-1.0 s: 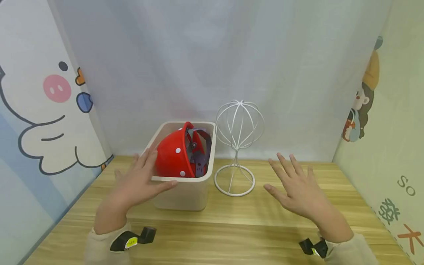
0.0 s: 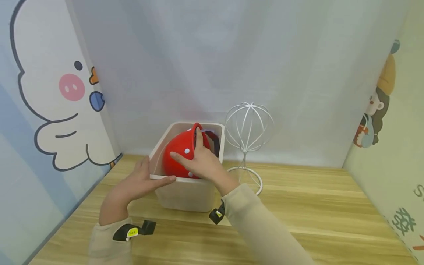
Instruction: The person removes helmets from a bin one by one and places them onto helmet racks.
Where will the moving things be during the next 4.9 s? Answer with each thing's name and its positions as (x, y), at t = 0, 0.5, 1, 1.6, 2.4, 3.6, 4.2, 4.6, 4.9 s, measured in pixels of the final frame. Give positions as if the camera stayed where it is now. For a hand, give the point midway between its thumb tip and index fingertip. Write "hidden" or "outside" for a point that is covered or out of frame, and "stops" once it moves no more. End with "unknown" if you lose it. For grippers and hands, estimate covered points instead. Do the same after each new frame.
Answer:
red hard hat: (187, 153) (188, 154) (187, 154) (185, 152) (179, 124) (242, 103) (252, 112) (250, 121) (250, 122)
right hand: (186, 140) (184, 143) (181, 146) (183, 146) (207, 117) (276, 107) (280, 117) (275, 127) (277, 127)

